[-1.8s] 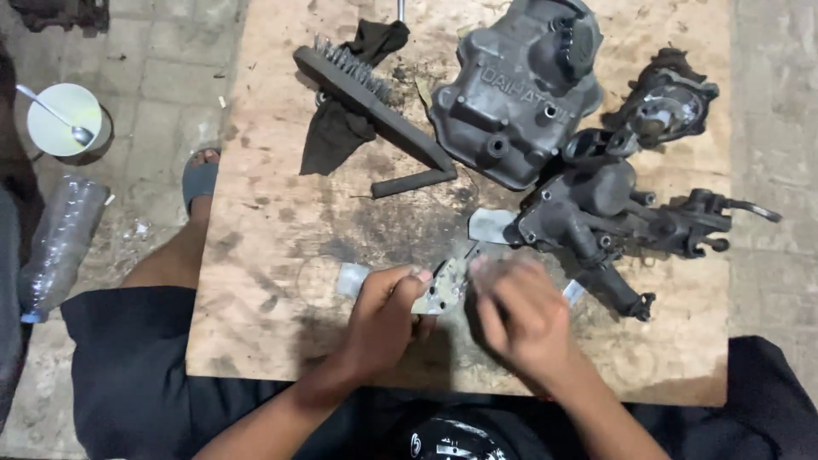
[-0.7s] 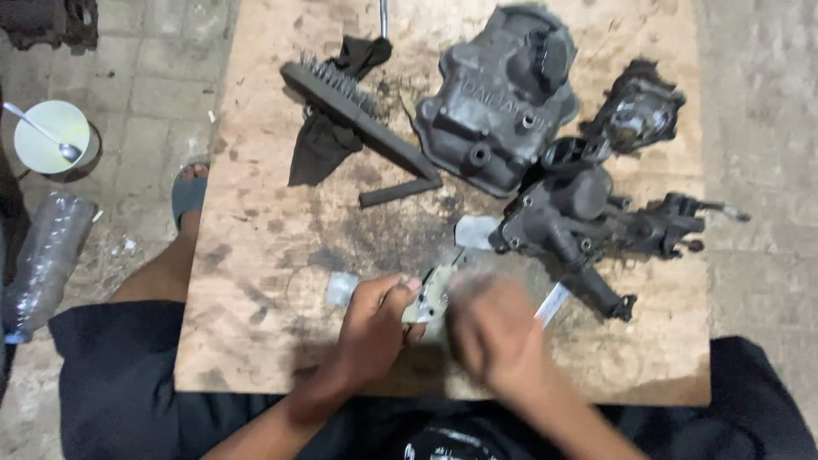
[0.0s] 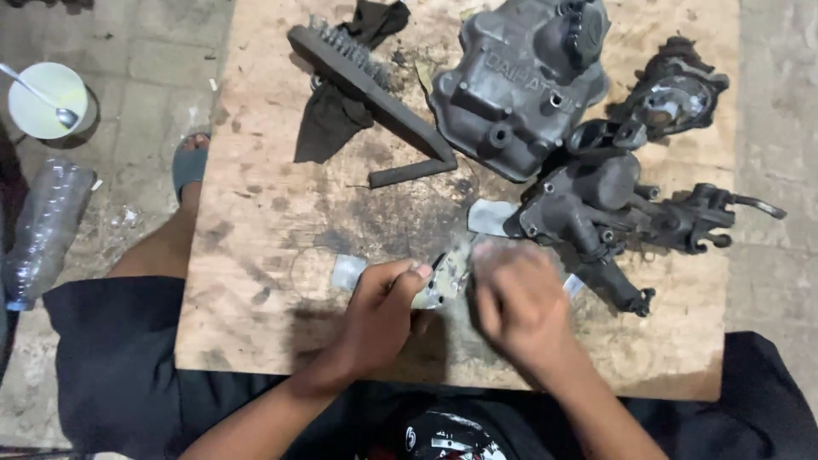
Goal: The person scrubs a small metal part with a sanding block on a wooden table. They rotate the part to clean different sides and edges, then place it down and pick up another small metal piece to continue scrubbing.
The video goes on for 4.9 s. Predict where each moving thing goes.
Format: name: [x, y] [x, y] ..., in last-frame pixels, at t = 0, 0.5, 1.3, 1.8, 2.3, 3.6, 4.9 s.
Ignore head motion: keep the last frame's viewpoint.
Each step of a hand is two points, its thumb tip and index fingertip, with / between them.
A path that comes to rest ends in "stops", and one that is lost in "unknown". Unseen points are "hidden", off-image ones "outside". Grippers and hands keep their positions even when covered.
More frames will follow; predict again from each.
small folded sandpaper pad: [476, 254] [466, 264] [465, 267] [449, 298] [455, 289] hidden hidden
left hand: [420, 259]/[425, 311] [420, 271]/[423, 299] [420, 276]/[422, 305] [419, 274]/[421, 307] [419, 272]/[419, 303] [402, 291]/[413, 316] [411, 292]/[411, 323]
right hand: [480, 271]/[482, 279] [473, 280]/[463, 269] [470, 282]/[463, 273] [453, 314]/[442, 305] [455, 315]/[446, 294] [472, 329]/[462, 280] [462, 339]/[448, 293]

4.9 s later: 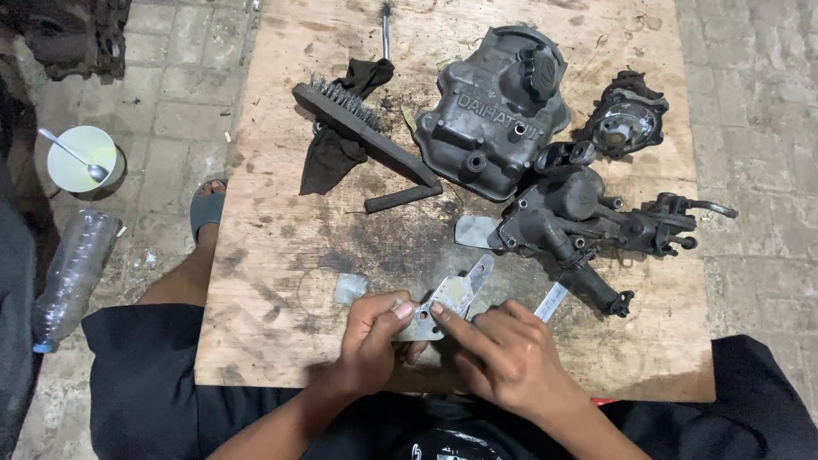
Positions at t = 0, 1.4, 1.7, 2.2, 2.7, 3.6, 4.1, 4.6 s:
flat metal bracket with holes: [445, 304] [443, 320] [441, 326] [440, 323] [446, 308] [444, 307] [444, 309] [448, 303]
small folded sandpaper pad: hidden [474, 320] [475, 320] [477, 319] [489, 312] stops
left hand: [406, 309]/[408, 338] [444, 323]/[446, 317] [425, 298]/[436, 317] [434, 307]/[441, 313] [455, 338]/[448, 293] [447, 331]/[449, 291] [442, 332]/[448, 298] [445, 331]/[450, 289]
right hand: [457, 353]/[439, 309] [470, 332]/[466, 335] [465, 334]/[464, 338] [468, 330]/[467, 332] [473, 326]/[467, 310] [470, 340]/[462, 315] [471, 340]/[463, 319] [480, 339]/[465, 316]

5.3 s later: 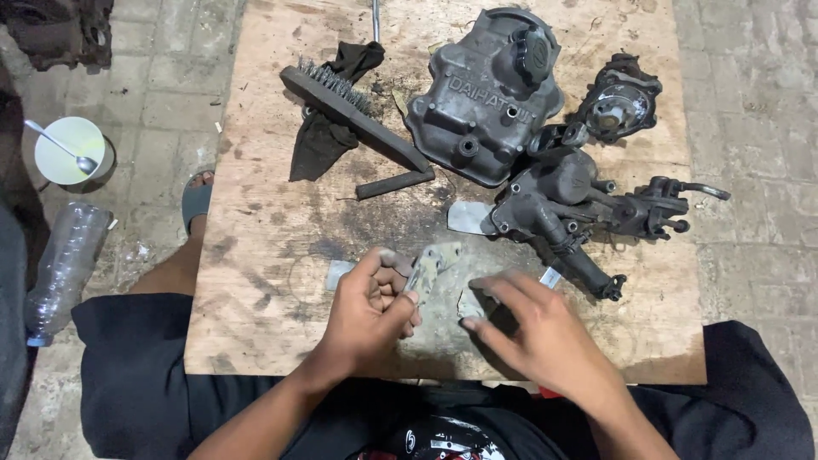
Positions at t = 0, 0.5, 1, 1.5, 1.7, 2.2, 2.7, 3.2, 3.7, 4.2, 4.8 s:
flat metal bracket with holes: [426, 272] [437, 289] [424, 325] [441, 326] [442, 325] [423, 309] [428, 316] [436, 325] [431, 314] stops
small folded sandpaper pad: [472, 304] [473, 308] [477, 322] [481, 305] [477, 298] [486, 271] [464, 281] [453, 301] [450, 301] [451, 304] [455, 293]
left hand: [409, 301]/[412, 274] [402, 321]/[437, 310] [447, 342]/[427, 331] [465, 382]/[432, 365] [459, 374]/[448, 362] [430, 316]/[417, 319] [446, 342]/[433, 316] [440, 340]/[433, 335] [436, 351]/[430, 338] [438, 362]/[433, 339] [444, 341]/[437, 330]
right hand: [471, 323]/[476, 287] [481, 331]/[478, 290] [482, 335]/[475, 326] [488, 312]/[485, 300] [486, 303]/[494, 258] [497, 283]/[492, 269] [479, 289]/[474, 265] [455, 307]/[450, 294] [453, 315]/[444, 302] [455, 310]/[445, 310] [466, 298]/[459, 288]

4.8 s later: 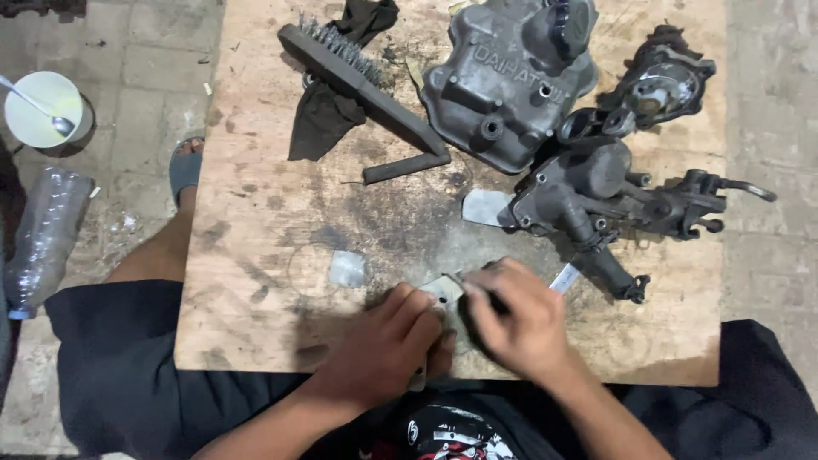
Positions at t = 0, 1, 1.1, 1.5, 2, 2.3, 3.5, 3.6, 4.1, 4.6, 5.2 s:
small folded sandpaper pad: [461, 282] [465, 296] [459, 306] [460, 306] [463, 280] [449, 294] [456, 272] [449, 306] [446, 298] [446, 296] [454, 269]
left hand: [447, 335]/[441, 324] [447, 343]/[445, 325] [451, 349]/[445, 328] [451, 350]/[444, 328] [449, 347]/[443, 330] [454, 352]/[447, 337] stops
right hand: [472, 288]/[465, 278] [466, 297]/[460, 293] [464, 313]/[455, 307] [467, 309]/[452, 305] [472, 289]/[465, 280] [461, 302]/[449, 291] [472, 281]/[464, 271] [451, 318]/[436, 304] [450, 319]/[437, 298] [449, 312]/[441, 296] [468, 274]/[464, 274]

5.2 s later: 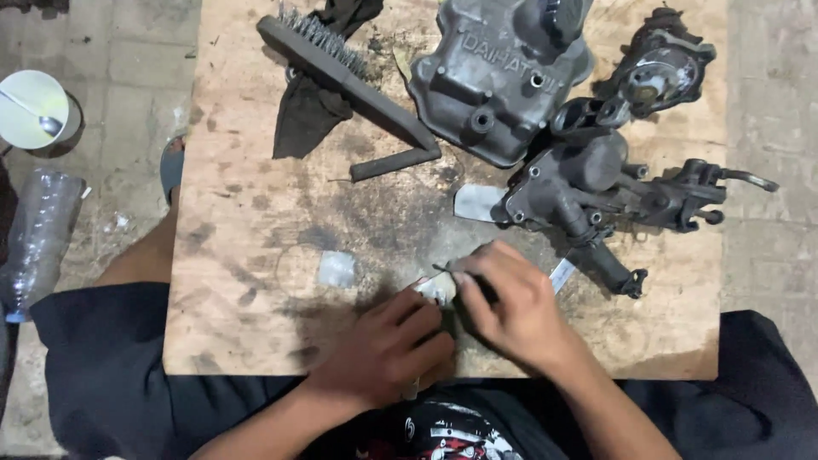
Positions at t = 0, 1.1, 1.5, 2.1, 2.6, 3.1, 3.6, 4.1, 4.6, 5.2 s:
small folded sandpaper pad: [447, 270] [447, 299] [449, 297] [460, 285] [458, 279] [453, 273] [452, 272] [460, 282] [455, 303] [465, 284]
right hand: [462, 275]/[458, 275] [450, 311]/[441, 299] [454, 320]/[448, 305] [455, 286]/[471, 306] [465, 291]/[458, 277] [464, 283]/[461, 277] [468, 284]/[463, 273] [470, 299]/[463, 288] [459, 317]/[455, 305] [464, 289]/[469, 294]

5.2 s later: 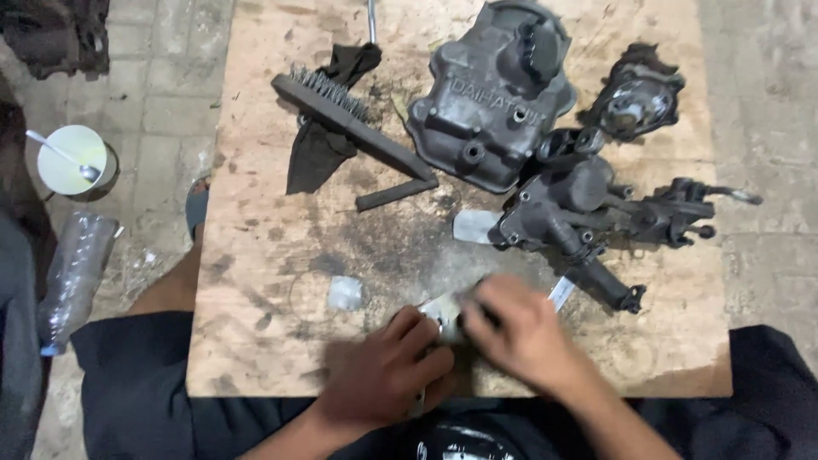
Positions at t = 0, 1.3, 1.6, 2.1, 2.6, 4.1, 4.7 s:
small folded sandpaper pad: [467, 300] [442, 312] [441, 309] [447, 306] [449, 303] [452, 288] [451, 293]
right hand: [466, 305]/[471, 310] [448, 330]/[449, 325] [443, 324]/[436, 317] [446, 322]/[439, 315] [447, 315]/[439, 306] [456, 301]/[447, 289] [454, 305]/[442, 294]

